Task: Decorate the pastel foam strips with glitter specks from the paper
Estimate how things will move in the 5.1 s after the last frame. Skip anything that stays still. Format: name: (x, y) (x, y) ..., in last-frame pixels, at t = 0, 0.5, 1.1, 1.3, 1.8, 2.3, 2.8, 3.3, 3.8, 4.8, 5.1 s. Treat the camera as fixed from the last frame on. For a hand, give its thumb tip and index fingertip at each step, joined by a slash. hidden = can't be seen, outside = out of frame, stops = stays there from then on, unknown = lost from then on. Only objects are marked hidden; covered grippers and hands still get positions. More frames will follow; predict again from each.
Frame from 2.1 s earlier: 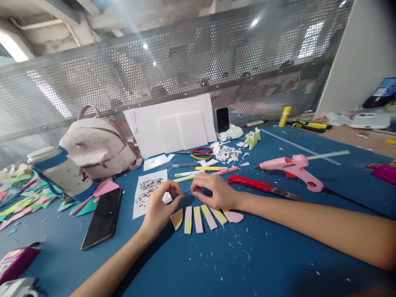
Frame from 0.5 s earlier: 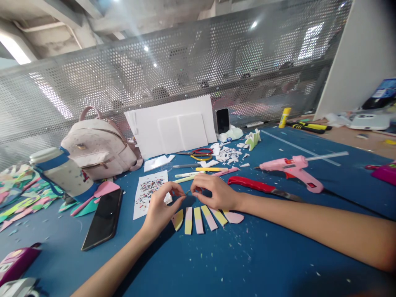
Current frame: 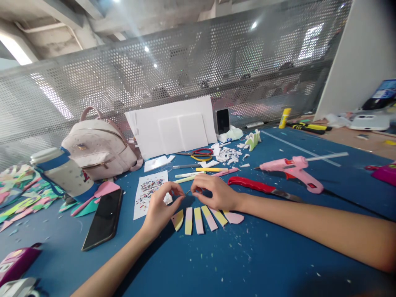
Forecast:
thin pale curved sliver strip: (188, 193) (188, 193) (188, 193) (188, 193) (189, 193) (189, 193) (190, 194) (191, 197) (191, 196) (193, 199) (196, 200)
left hand: (181, 195)/(183, 194) (182, 195)/(183, 195) (182, 195)/(183, 194) (182, 195)/(183, 195) (183, 195)/(185, 196) (184, 196)/(188, 196) (187, 197)/(188, 197) (189, 199)/(187, 198) (185, 195)/(188, 196) (182, 195)/(187, 196) (182, 195)/(188, 197)

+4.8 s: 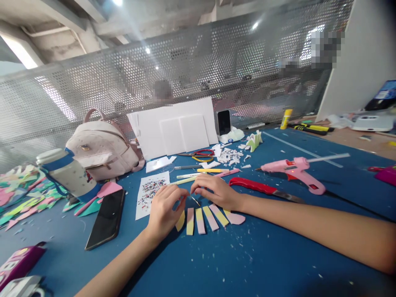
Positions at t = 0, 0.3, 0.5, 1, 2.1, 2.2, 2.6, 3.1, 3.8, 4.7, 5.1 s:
left hand: (184, 195)/(189, 197) (183, 196)/(189, 198) (184, 196)/(190, 197) (142, 184)/(146, 185) (145, 184)/(148, 186) (146, 184)/(149, 186) (147, 184)/(149, 186) (147, 182)/(145, 185) (185, 199)/(182, 191) stops

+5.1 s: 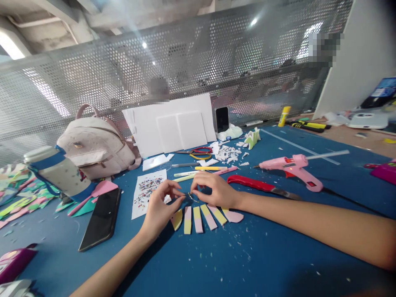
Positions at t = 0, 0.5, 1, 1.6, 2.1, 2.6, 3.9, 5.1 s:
right hand: (194, 191)/(195, 196) (194, 191)/(195, 196) (194, 193)/(195, 197) (193, 195)/(193, 198) (193, 197)/(193, 199) (192, 199)/(190, 200) (191, 195)/(190, 189) (195, 188)/(196, 190)

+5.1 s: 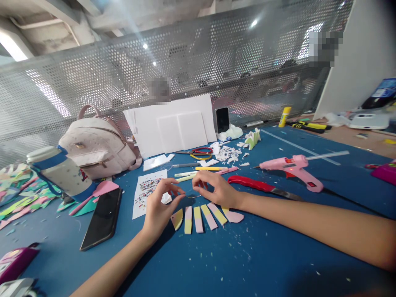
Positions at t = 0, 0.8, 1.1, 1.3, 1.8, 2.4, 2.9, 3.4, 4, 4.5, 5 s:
left hand: (183, 194)/(178, 184) (183, 193)/(178, 183) (182, 194)/(177, 184) (182, 193)/(177, 184) (184, 195)/(181, 185) (185, 195)/(182, 186) (186, 196)/(184, 186) (190, 199)/(188, 187) (191, 199)/(186, 182) (191, 199)/(185, 182) (185, 195)/(182, 181)
right hand: (195, 188)/(196, 190) (195, 189)/(195, 192) (195, 189)/(196, 191) (195, 189)/(196, 191) (195, 190)/(196, 192) (195, 190)/(195, 193) (194, 193)/(195, 196) (194, 198)/(192, 198) (192, 196)/(193, 198) (192, 198)/(192, 199) (192, 191)/(194, 192)

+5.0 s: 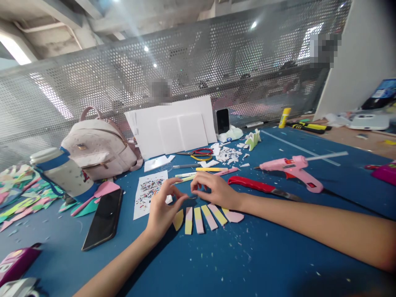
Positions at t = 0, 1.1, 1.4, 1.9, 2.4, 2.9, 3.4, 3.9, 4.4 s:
left hand: (186, 195)/(182, 181) (188, 197)/(191, 197) (186, 196)/(189, 198) (184, 195)/(187, 198) (184, 193)/(186, 190) (184, 193)/(181, 179) stops

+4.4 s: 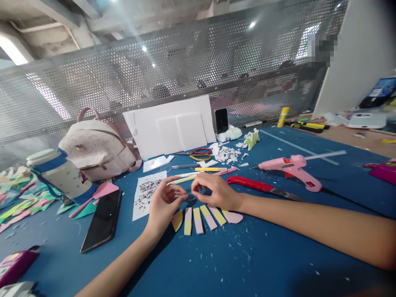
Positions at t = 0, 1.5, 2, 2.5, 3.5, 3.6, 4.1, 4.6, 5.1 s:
left hand: (188, 196)/(179, 179) (188, 195)/(182, 179) (188, 195)/(181, 179) (189, 196)/(182, 179) (188, 196)/(184, 183) (189, 196)/(185, 184) (188, 197)/(189, 186) (188, 200)/(192, 189) (199, 216)/(209, 215)

